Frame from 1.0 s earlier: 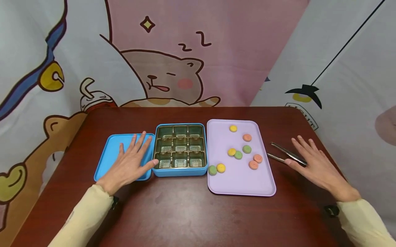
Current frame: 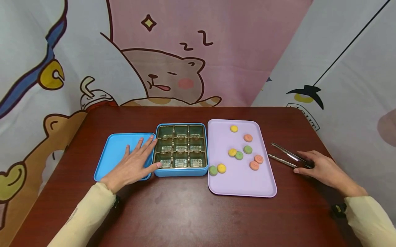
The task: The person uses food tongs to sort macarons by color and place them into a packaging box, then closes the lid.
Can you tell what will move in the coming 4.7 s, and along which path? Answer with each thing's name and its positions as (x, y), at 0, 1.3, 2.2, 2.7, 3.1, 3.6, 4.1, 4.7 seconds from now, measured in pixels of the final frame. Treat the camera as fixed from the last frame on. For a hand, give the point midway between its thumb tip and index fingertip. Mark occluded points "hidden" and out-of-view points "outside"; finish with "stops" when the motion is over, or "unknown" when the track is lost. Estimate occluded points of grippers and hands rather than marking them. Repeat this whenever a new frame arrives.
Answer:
metal food tongs: (303, 164) (293, 160) (260, 168) (255, 169) (252, 168) (250, 168) (253, 167) (258, 164)
green macaron: (213, 170) (213, 170) (213, 170) (213, 170) (213, 170) (213, 170) (215, 169) (216, 162)
right hand: (301, 162) (291, 161) (263, 171) (252, 173) (250, 172) (248, 172) (250, 171) (253, 166)

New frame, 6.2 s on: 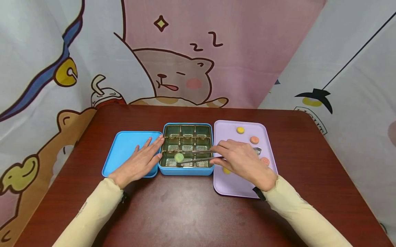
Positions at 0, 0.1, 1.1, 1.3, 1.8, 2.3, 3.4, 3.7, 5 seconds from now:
metal food tongs: (218, 154) (216, 154) (207, 153) (211, 152) (235, 152) (259, 154) (287, 165) stops
green macaron: (179, 158) (177, 158) (169, 162) stops
right hand: (215, 158) (213, 157) (205, 156) (210, 154) (234, 155) (258, 157) (285, 167) stops

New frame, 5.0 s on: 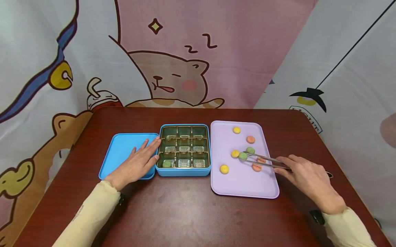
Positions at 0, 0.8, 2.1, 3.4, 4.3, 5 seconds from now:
metal food tongs: (284, 165) (281, 161) (236, 148) (203, 140) (221, 140) (252, 146)
green macaron: (243, 156) (238, 150) (195, 145) (168, 145) (169, 149) (169, 149)
right hand: (282, 167) (277, 162) (234, 151) (201, 143) (221, 141) (253, 148)

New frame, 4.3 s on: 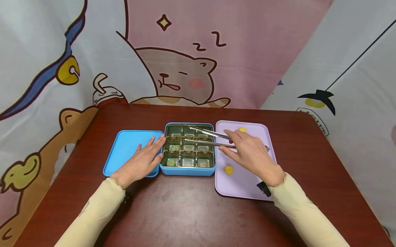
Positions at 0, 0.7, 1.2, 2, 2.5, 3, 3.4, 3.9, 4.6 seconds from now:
metal food tongs: (227, 141) (259, 148) (274, 155) (292, 159) (297, 163) stops
right hand: (227, 142) (260, 150) (273, 157) (291, 161) (296, 165) stops

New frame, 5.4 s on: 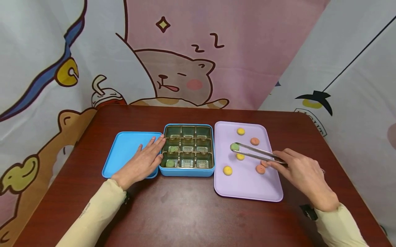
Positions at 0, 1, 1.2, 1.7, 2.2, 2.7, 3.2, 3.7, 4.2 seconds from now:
metal food tongs: (277, 158) (251, 147) (246, 144) (231, 138) (219, 133) (210, 129) (206, 129) (206, 129) (225, 134)
green macaron: (235, 147) (211, 138) (206, 137) (192, 134) (181, 131) (174, 131) (173, 132) (173, 136) (173, 136)
right hand: (276, 162) (252, 149) (247, 147) (231, 142) (218, 136) (209, 132) (205, 132) (205, 131) (225, 136)

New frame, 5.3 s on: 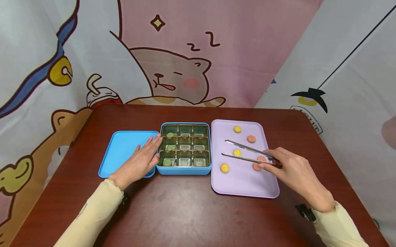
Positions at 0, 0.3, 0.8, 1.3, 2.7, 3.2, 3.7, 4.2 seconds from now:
metal food tongs: (266, 158) (272, 166) (269, 170) (266, 170) (268, 167) (265, 164) (254, 160) (239, 157)
yellow macaron: (225, 168) (225, 168) (225, 168) (225, 168) (226, 162) (221, 158) (210, 156) (197, 156)
right hand: (267, 163) (272, 171) (268, 174) (265, 174) (267, 169) (263, 167) (252, 162) (238, 160)

